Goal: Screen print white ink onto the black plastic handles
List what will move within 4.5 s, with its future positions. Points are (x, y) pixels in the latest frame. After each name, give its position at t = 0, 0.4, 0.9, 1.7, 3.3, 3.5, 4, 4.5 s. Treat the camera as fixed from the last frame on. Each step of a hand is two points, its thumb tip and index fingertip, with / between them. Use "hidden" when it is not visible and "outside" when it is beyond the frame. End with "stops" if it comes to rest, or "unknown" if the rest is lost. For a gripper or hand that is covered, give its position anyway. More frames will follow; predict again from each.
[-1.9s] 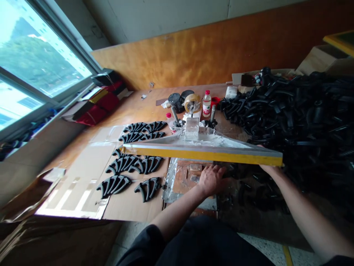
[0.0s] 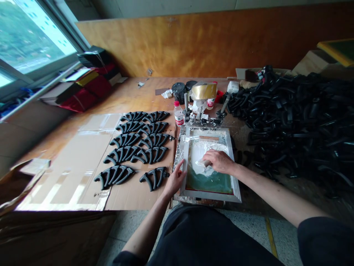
aluminium screen printing frame with yellow edge: (209, 164) (210, 165) (232, 124) (220, 128) (209, 164) (209, 164) (209, 165) (233, 133)
small ink-covered squeegee: (202, 166) (203, 145) (205, 112) (205, 112) (201, 156) (205, 170) (203, 165) (205, 114)
black plastic handle: hidden hidden (204, 162) (142, 184) stops
left hand: (185, 171)/(183, 161) (186, 170)/(183, 160) (173, 128)/(183, 126) (148, 182)/(150, 190) (185, 166)/(183, 160) (185, 166)/(183, 161) (185, 166)/(183, 160) (171, 127)/(184, 126)
right hand: (211, 163)/(205, 166) (203, 151)/(198, 144) (220, 153)/(221, 153) (241, 161)/(236, 160) (204, 157)/(202, 159) (210, 167)/(207, 171) (204, 162)/(199, 159) (227, 141)/(227, 142)

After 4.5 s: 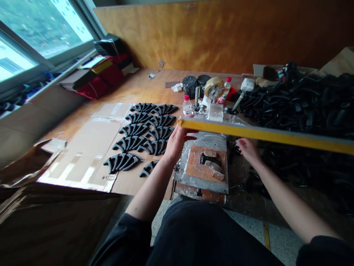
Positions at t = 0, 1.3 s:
aluminium screen printing frame with yellow edge: (243, 132) (214, 117)
right hand: (235, 140)/(235, 142) (156, 168)/(162, 168)

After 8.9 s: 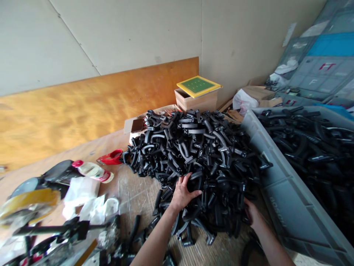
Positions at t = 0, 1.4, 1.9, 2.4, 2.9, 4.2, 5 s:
aluminium screen printing frame with yellow edge: (84, 253) (84, 253) (84, 253) (84, 253) (84, 253) outside outside
bunch of black plastic handles: (213, 203) (186, 263) outside outside outside stops
left hand: (199, 194)/(192, 175) outside outside outside outside unknown
right hand: (238, 198)/(235, 197) (246, 234)/(249, 215) (197, 253)/(196, 232) outside outside/(152, 265) outside outside

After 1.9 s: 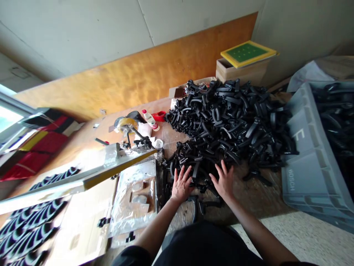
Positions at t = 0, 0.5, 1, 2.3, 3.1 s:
aluminium screen printing frame with yellow edge: (88, 180) (88, 180) (88, 180) (115, 202) (138, 195)
small ink-covered squeegee: (111, 154) (111, 154) (111, 154) (111, 154) (114, 212)
bunch of black plastic handles: (199, 174) (193, 176) (157, 183) stops
left hand: (193, 187)/(194, 178) (179, 202)/(180, 193) (120, 216)/(123, 212) (65, 209)/(87, 203) (110, 208)/(116, 198)
right hand: (211, 174)/(213, 166) (214, 186)/(208, 182) (188, 174)/(183, 171) (148, 180)/(153, 179) (123, 207)/(122, 212)

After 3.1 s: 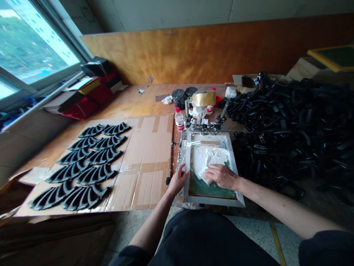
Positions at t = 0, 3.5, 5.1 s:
aluminium screen printing frame with yellow edge: (210, 168) (230, 134) (230, 134)
small ink-covered squeegee: (207, 176) (206, 120) (206, 120)
left hand: (188, 172)/(186, 164) (198, 179)/(195, 183) unknown
right hand: (212, 175)/(209, 178) (244, 142)/(238, 143) (188, 172)/(188, 172)

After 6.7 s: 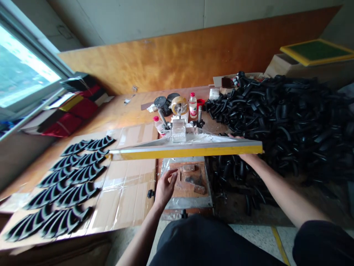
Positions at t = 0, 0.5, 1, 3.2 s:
aluminium screen printing frame with yellow edge: (185, 147) (193, 141) (192, 182) (197, 135)
left hand: (177, 174)/(178, 172) (135, 145)/(150, 147) (159, 185)/(163, 177) unknown
right hand: (232, 145)/(227, 139) (185, 176)/(182, 174) (212, 153)/(210, 148) (213, 165)/(209, 165)

